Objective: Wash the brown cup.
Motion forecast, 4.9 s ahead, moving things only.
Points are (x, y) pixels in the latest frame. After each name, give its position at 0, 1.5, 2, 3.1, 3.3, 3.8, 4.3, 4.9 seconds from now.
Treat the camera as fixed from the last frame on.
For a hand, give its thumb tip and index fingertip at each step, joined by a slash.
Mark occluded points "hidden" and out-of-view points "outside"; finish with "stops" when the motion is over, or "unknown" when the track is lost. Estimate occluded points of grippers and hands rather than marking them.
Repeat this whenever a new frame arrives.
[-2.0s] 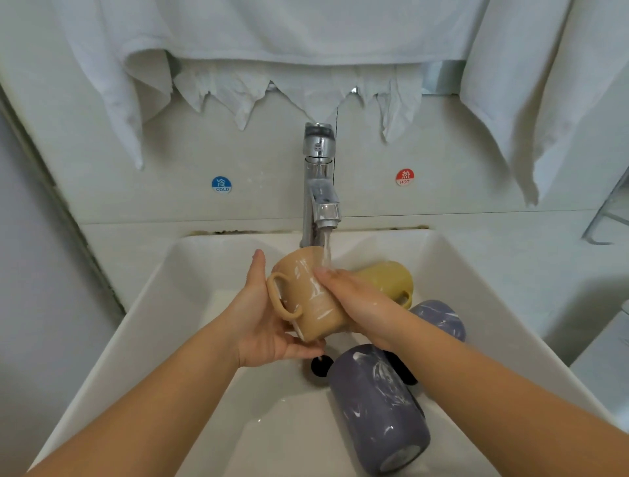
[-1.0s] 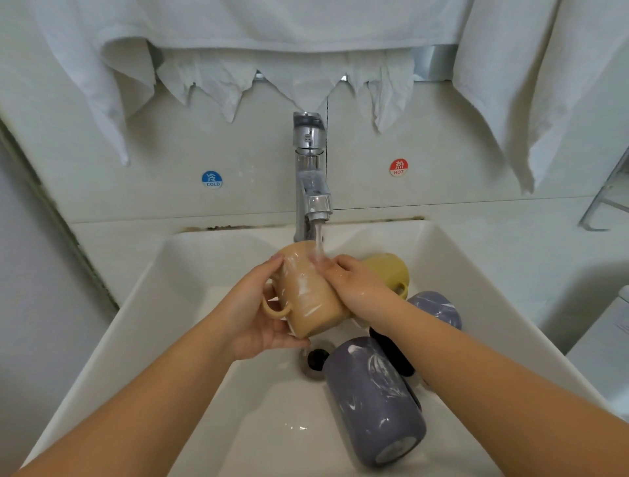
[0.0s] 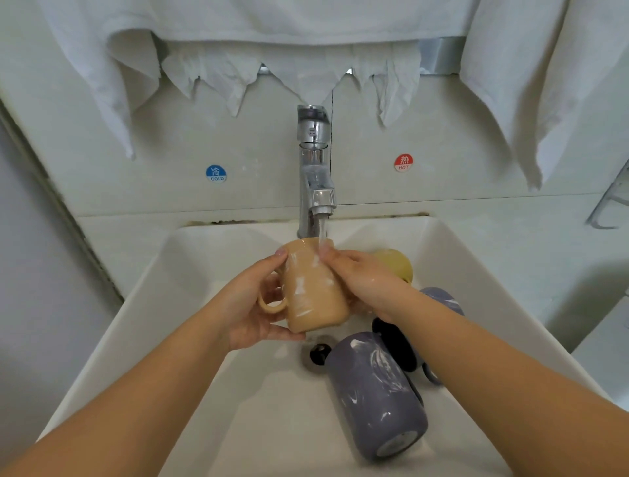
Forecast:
right hand: (314, 243)/(311, 259) (294, 264)/(311, 257) (307, 248)/(313, 254) (308, 248)/(313, 260) (303, 253)/(317, 256) (315, 223)/(307, 253) (312, 237)/(310, 253) (302, 245)/(311, 259)

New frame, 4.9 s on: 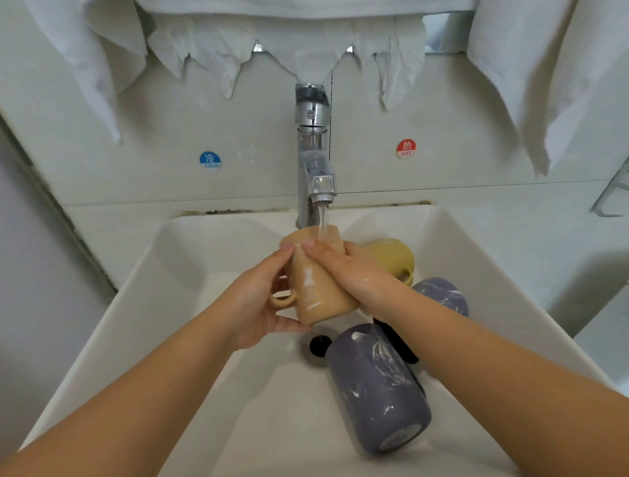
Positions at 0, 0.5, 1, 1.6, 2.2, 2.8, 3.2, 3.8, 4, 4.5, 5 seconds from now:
light brown mug: (320, 276) (320, 283) (321, 277) (319, 279) (319, 279) (312, 271) (311, 270) (309, 271) (307, 271) (308, 267) (300, 260)
left hand: (294, 246)/(310, 261) (289, 237)/(318, 261) (306, 264)/(323, 273) (323, 270)/(328, 275) (332, 268)/(320, 268) (313, 259)/(323, 269) (308, 256)/(323, 264) (302, 250)/(314, 259) (304, 249)/(321, 259) (300, 246)/(316, 256) (292, 238)/(313, 247)
right hand: (301, 235)/(310, 250) (308, 236)/(318, 250) (299, 242)/(308, 253) (324, 222)/(309, 252) (302, 228)/(302, 248) (303, 232)/(297, 238) (295, 259)/(298, 232) (308, 237)/(308, 232) (289, 259)/(302, 234) (310, 235)/(306, 233) (299, 259)/(305, 232)

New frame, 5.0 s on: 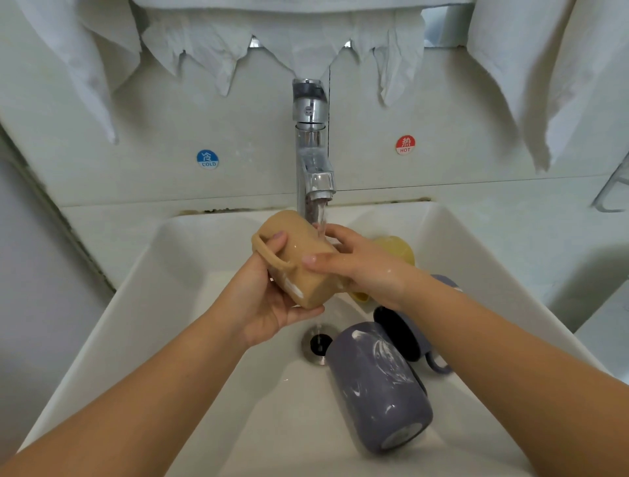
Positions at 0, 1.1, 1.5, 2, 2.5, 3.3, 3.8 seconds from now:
light brown mug: (299, 259) (313, 257) (301, 261) (304, 265) (298, 271) (300, 272) (307, 267)
left hand: (291, 237)/(313, 245) (292, 237)/(291, 245) (271, 249)/(285, 244) (282, 253)/(294, 250) (272, 259)/(284, 254) (272, 255)/(286, 256) (282, 251)/(295, 251)
right hand: (298, 258)/(303, 230) (327, 228)/(320, 239) (308, 245)/(317, 233) (327, 228)/(317, 227) (309, 238)/(317, 225) (299, 246)/(309, 233) (314, 231)/(322, 229)

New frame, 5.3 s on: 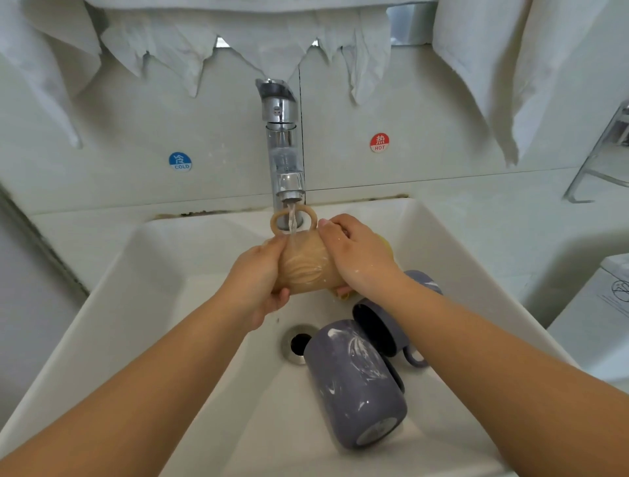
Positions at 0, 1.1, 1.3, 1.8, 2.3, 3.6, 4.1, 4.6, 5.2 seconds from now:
light brown mug: (308, 261) (295, 258) (293, 263) (298, 265) (283, 263) (274, 260) (293, 251) (305, 250) (301, 250)
left hand: (286, 232)/(295, 249) (271, 236)/(281, 239) (266, 234)/(280, 243) (274, 239)/(286, 247) (258, 224)/(268, 238) (262, 220)/(287, 231) (279, 230)/(303, 242) (310, 259)/(312, 255) (300, 250)/(307, 250)
right hand: (321, 217)/(318, 233) (329, 222)/(312, 216) (304, 236)/(292, 241) (308, 239)/(312, 256) (299, 235)/(296, 225) (287, 278)/(268, 261) (275, 236)/(306, 233) (303, 211)/(301, 243) (299, 213)/(297, 245)

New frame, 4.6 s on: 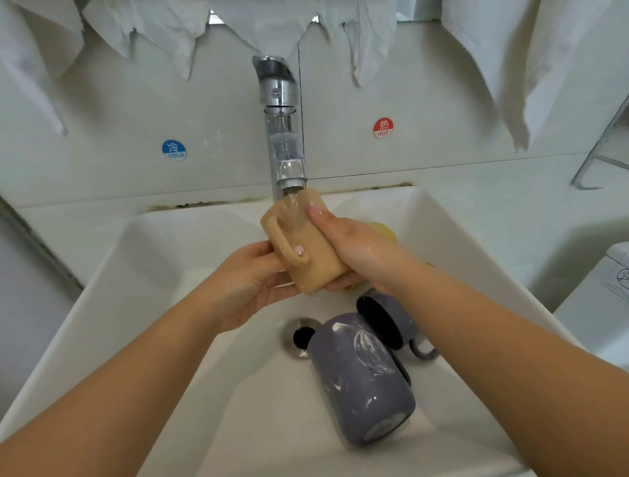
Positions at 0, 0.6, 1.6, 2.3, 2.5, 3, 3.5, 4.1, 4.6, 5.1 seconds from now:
light brown mug: (307, 241) (303, 241) (282, 248) (293, 249) (283, 259) (278, 255) (284, 258) (271, 255) (275, 255) (268, 254)
left hand: (313, 251)/(314, 246) (303, 241)/(309, 241) (276, 232)/(301, 248) (268, 210)/(273, 242) (285, 228)/(284, 247) (270, 216)/(276, 227) (272, 215)/(272, 221) (260, 212)/(280, 225) (259, 208)/(283, 221) (255, 208)/(273, 221)
right hand: (304, 201)/(302, 234) (301, 203)/(298, 236) (288, 212)/(282, 230) (275, 231)/(302, 218) (271, 243)/(293, 207) (288, 220)/(281, 206) (295, 223)/(276, 233) (276, 224)/(275, 216) (290, 219)/(272, 225) (283, 224)/(269, 221)

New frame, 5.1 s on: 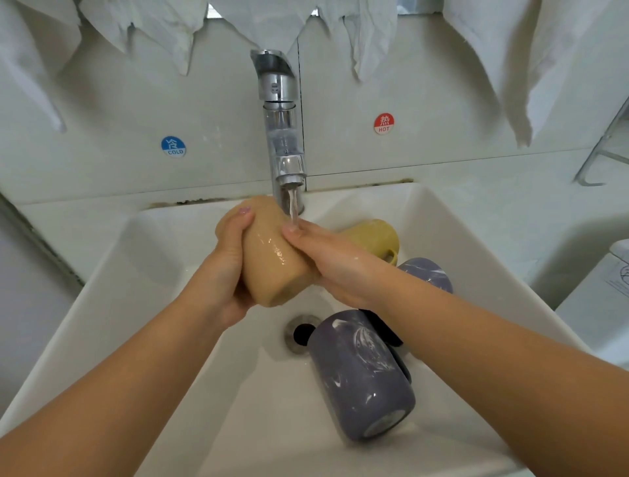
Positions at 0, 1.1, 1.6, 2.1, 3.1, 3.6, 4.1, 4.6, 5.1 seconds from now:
light brown mug: (268, 251) (271, 249) (269, 246) (270, 245) (279, 246) (274, 242) (298, 246) stops
left hand: (254, 204)/(273, 218) (252, 204)/(268, 226) (248, 203)/(268, 227) (234, 204)/(280, 226) (250, 220)/(288, 232) (279, 218)/(284, 226) (287, 211)/(267, 233) (285, 211)/(271, 223) (276, 220)/(276, 217)
right hand: (282, 220)/(269, 217) (285, 220)/(274, 213) (292, 205)/(281, 198) (266, 239)/(277, 223) (275, 216)/(287, 229) (293, 216)/(294, 226) (304, 222)/(322, 227) (301, 227)/(325, 228) (293, 217)/(326, 223)

